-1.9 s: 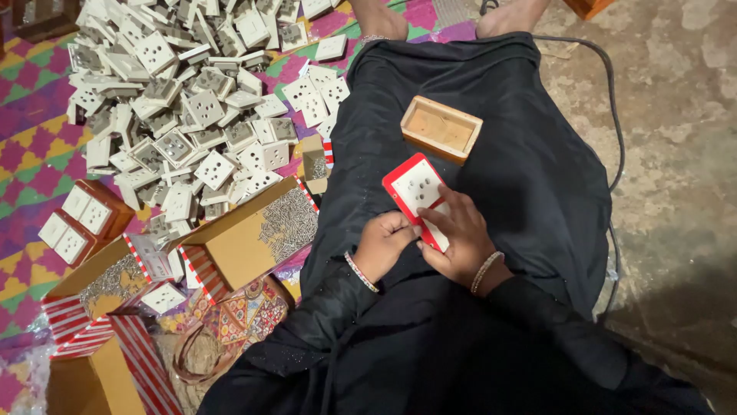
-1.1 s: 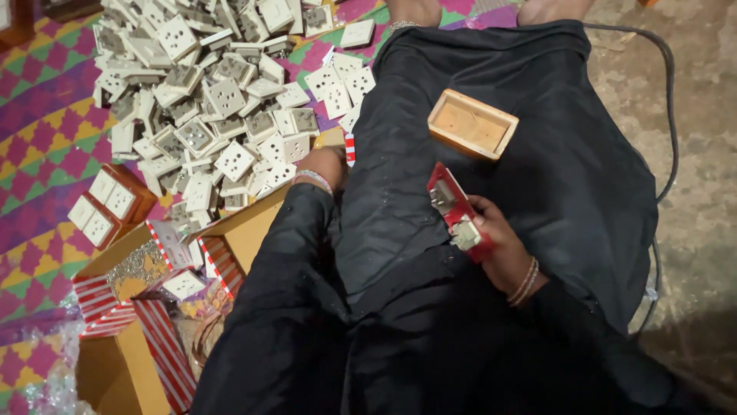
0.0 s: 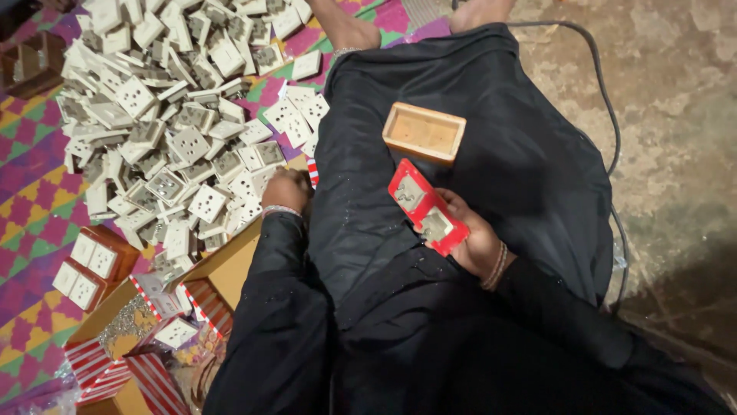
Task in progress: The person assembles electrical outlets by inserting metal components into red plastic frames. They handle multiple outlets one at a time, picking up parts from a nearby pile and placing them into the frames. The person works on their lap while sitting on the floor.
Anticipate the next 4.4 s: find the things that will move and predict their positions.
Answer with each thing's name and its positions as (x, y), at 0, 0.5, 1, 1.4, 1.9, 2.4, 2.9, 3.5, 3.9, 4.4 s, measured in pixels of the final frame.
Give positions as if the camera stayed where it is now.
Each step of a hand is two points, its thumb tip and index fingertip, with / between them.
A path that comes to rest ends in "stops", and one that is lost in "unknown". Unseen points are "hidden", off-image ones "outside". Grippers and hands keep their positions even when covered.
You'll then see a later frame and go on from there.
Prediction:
left hand: (303, 176)/(300, 178) (408, 197)/(411, 193) (405, 188)/(407, 184) (407, 184)/(407, 181) (406, 190)/(404, 184) (405, 207)/(405, 199) (411, 202)/(409, 196) (410, 200)/(408, 196) (400, 209)/(407, 197) (405, 209)/(408, 197)
right hand: (450, 203)/(428, 192) (446, 200)/(425, 191) (436, 200)/(416, 185) (439, 197)/(418, 182) (436, 200)/(417, 185) (434, 207)/(412, 200) (438, 203)/(415, 195) stops

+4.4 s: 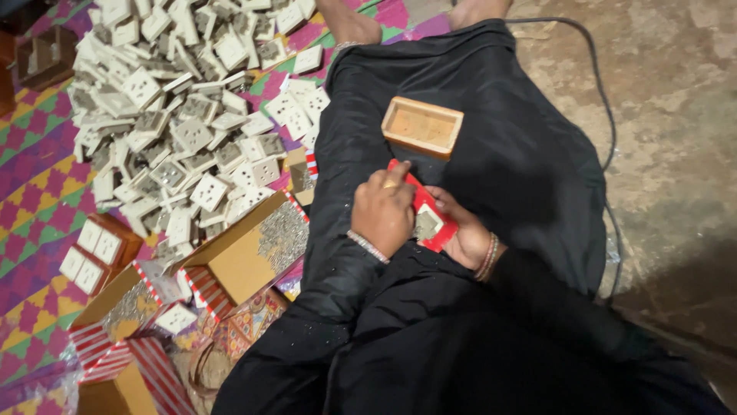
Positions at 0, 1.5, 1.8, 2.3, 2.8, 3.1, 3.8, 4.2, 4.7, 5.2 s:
left hand: (407, 202)/(410, 191) (312, 182)/(311, 180) (305, 164)/(302, 170) (401, 202)/(396, 201) stops
right hand: (440, 199)/(420, 191) (448, 199)/(428, 191) (453, 191)/(424, 187) (456, 188)/(424, 179) (461, 189)/(424, 180) stops

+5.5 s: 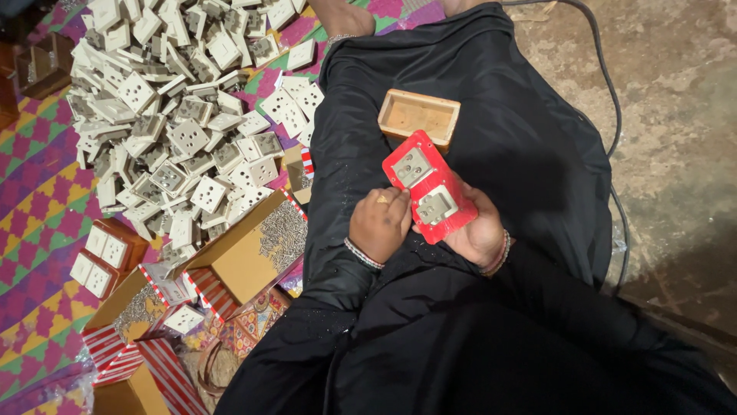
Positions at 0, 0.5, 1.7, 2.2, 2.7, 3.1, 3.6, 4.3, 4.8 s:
left hand: (409, 203)/(408, 192) (405, 196)/(403, 196) (403, 196)/(400, 195) (405, 197)/(404, 195) (406, 197)/(402, 197) (403, 197)/(400, 195) (404, 197)/(398, 195) (398, 193)/(393, 188) (403, 195)/(393, 189)

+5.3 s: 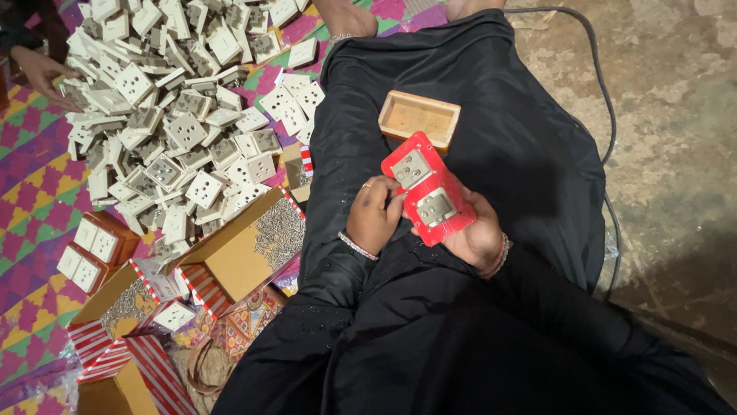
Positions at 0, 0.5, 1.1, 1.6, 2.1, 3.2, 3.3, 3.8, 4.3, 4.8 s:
red faceplate with white socket and switch: (427, 188) (413, 185) (395, 184) (402, 195) (388, 193) (388, 186) stops
left hand: (400, 196)/(394, 189) (414, 212)/(419, 217) (401, 213)/(408, 208) (411, 226)/(418, 227) (381, 229)/(375, 171) (310, 180)/(310, 174) (304, 173)/(305, 167) (294, 246)/(285, 232) (291, 231)/(291, 231) (287, 202)/(299, 202)
right hand: (465, 185)/(428, 173) (419, 225)/(417, 186) (406, 231)/(425, 173) (423, 233)/(427, 180) (421, 224)/(409, 173) (419, 220)/(414, 168) (416, 221)/(410, 168) (414, 221)/(415, 173) stops

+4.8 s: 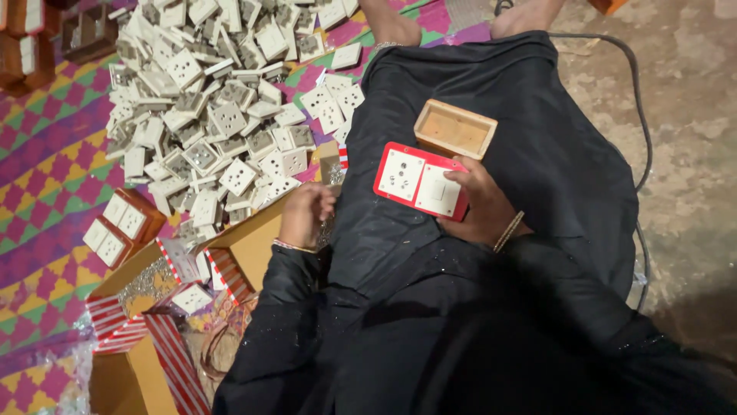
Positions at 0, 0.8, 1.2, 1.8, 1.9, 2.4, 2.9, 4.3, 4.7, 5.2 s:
left hand: (314, 189)/(325, 191) (418, 184)/(416, 182) (442, 191)/(442, 191) (409, 160)/(412, 156) (412, 159)/(415, 157) (429, 167)/(424, 168) (430, 175)/(429, 171) (427, 169)/(426, 164) (424, 174)/(425, 166) (424, 186)/(428, 166)

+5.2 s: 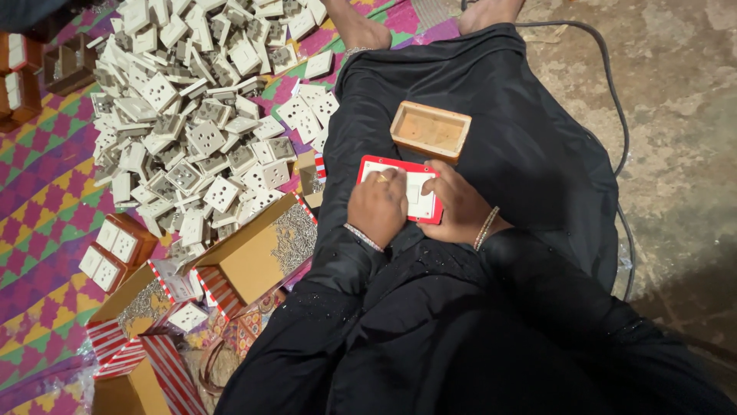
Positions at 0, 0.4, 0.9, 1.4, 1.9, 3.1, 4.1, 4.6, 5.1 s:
left hand: (402, 192)/(403, 171) (402, 197)/(407, 171) (380, 188)/(384, 172) (315, 250)/(307, 243) (311, 233)/(307, 231) (396, 205)/(393, 205) (305, 202)/(299, 200) (312, 234)/(311, 231) (319, 200)/(316, 203)

